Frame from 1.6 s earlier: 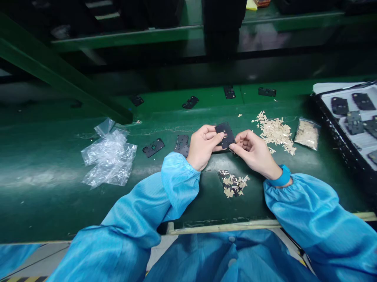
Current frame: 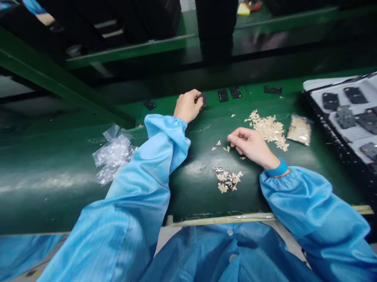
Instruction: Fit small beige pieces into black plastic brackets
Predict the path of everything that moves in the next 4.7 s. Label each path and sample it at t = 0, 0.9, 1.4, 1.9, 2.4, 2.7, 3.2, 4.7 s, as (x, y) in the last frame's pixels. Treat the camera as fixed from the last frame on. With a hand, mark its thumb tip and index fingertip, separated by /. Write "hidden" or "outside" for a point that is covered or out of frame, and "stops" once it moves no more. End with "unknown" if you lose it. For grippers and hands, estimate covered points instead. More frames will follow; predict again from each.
black plastic bracket: (201, 99) (209, 138) stops
left hand: (202, 101)/(204, 102) (215, 135)/(218, 134) (223, 141)/(217, 136) (220, 141)/(214, 136) (219, 140)/(215, 136) (218, 141)/(214, 136) (216, 140)/(216, 134) (215, 140)/(214, 130)
right hand: (226, 138)/(231, 145) (213, 168)/(216, 170) (224, 146)/(220, 146) (220, 142)/(224, 145) (221, 142)/(223, 144) (222, 144)/(222, 146) (222, 143)/(223, 145) (229, 141)/(230, 142)

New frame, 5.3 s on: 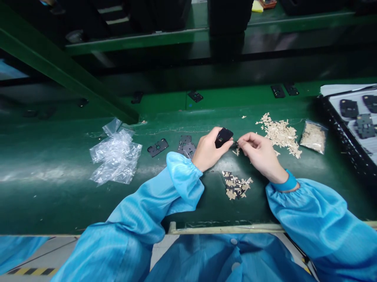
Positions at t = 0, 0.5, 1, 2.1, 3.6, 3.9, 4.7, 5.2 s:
left hand: (232, 142)/(229, 136) (231, 142)/(227, 138) (227, 136)/(225, 137) (230, 138)/(229, 135) (231, 136)/(227, 136) (232, 137)/(228, 137) (232, 135)/(227, 139) (227, 131)/(220, 133)
right hand: (238, 142)/(239, 146) (233, 143)/(235, 146) (238, 149)/(239, 148) (236, 149)/(238, 149) (237, 147)/(243, 152) (238, 144)/(240, 149) (237, 149)/(239, 146) (236, 144)/(239, 141)

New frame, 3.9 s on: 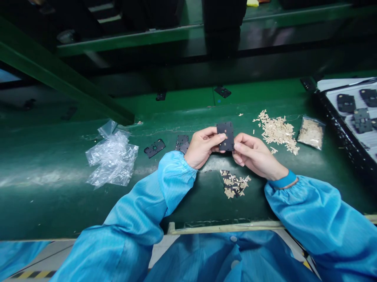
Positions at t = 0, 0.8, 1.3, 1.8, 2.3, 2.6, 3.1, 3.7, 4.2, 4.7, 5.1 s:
black plastic bracket: (225, 136) (224, 135) (219, 132) (220, 136) (220, 135) (219, 137) (220, 136) (217, 128) (223, 93) stops
black plastic bracket: (161, 96) (161, 96) (161, 96) (161, 96) (161, 96) (161, 96) (161, 96) (161, 96) (192, 114) (213, 126) (209, 146)
left hand: (228, 136)/(225, 136) (228, 134)/(223, 138) (223, 130)/(216, 132) (228, 133)/(214, 137) (226, 133)/(213, 137) (225, 134)/(215, 137) (225, 134)/(215, 137) (221, 123)/(211, 127) (202, 94)/(199, 90) (214, 120)/(212, 120) (221, 141)/(221, 139)
right hand: (234, 143)/(237, 148) (233, 147)/(236, 145) (232, 142)/(236, 139) (238, 135)/(236, 141) (228, 144)/(234, 139) (232, 145)/(233, 131) (233, 146)/(233, 141) (239, 139)/(239, 136) (243, 133)/(241, 133) (225, 161)/(225, 161) (227, 173)/(228, 176)

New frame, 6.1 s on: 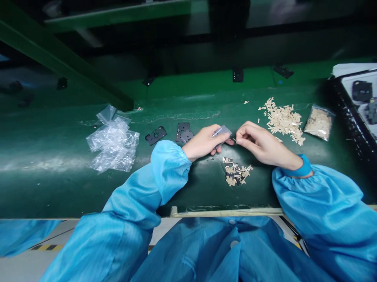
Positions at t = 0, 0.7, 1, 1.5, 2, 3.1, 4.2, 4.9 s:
black plastic bracket: (222, 132) (218, 127) (218, 128) (214, 122) (217, 127) (214, 121) (222, 126) (220, 128)
left hand: (230, 134)/(227, 139) (230, 135)/(221, 131) (227, 133)/(222, 129) (221, 128)/(218, 125) (230, 134)/(222, 132) (230, 136)/(221, 115) (227, 126)/(225, 126) (226, 129)/(224, 128)
right hand: (238, 139)/(239, 143) (230, 138)/(232, 139) (229, 138)/(232, 140) (232, 138)/(234, 139) (230, 139)/(233, 140) (232, 133)/(233, 136) (234, 141)/(237, 139) (232, 143)/(236, 142)

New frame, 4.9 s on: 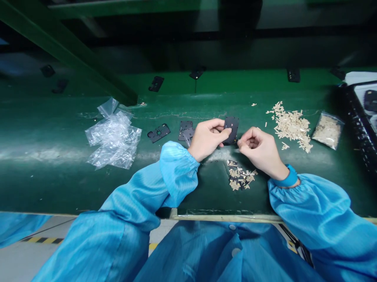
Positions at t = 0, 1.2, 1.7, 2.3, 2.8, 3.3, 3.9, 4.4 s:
black plastic bracket: (230, 130) (233, 130) (234, 129) (235, 131) (233, 130) (238, 134) (230, 124) (230, 124)
left hand: (234, 131)/(232, 130) (239, 130)/(234, 129) (237, 129)/(231, 132) (238, 130)/(234, 131) (238, 129)/(234, 131) (241, 133)/(238, 134) (236, 125)/(223, 122) (235, 125)/(224, 122)
right hand: (238, 146)/(242, 145) (239, 144)/(242, 143) (240, 142)/(245, 144) (241, 143)/(248, 146) (243, 140)/(245, 144) (245, 146)/(246, 147) (250, 129)/(250, 137) (251, 130)/(253, 137)

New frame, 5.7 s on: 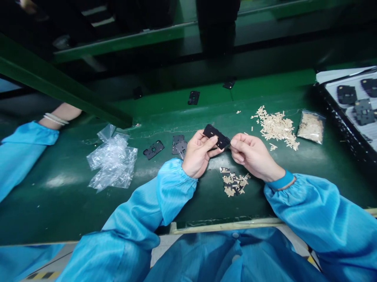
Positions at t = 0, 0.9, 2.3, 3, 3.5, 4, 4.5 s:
black plastic bracket: (217, 137) (219, 139) (217, 138) (217, 138) (195, 97) (197, 96) (200, 95)
black plastic bracket: (194, 98) (194, 98) (194, 98) (194, 98) (194, 98) (227, 83) (180, 140)
left hand: (220, 137)/(211, 135) (222, 139)/(214, 138) (222, 137)/(211, 140) (223, 139)/(212, 143) (198, 89)/(195, 86) (222, 89)/(221, 89) (182, 134)/(184, 136)
right hand: (230, 140)/(235, 147) (232, 141)/(233, 144) (229, 142)/(231, 141) (230, 140)/(231, 142) (234, 137)/(232, 132) (234, 137)/(232, 135) (225, 149)/(225, 150)

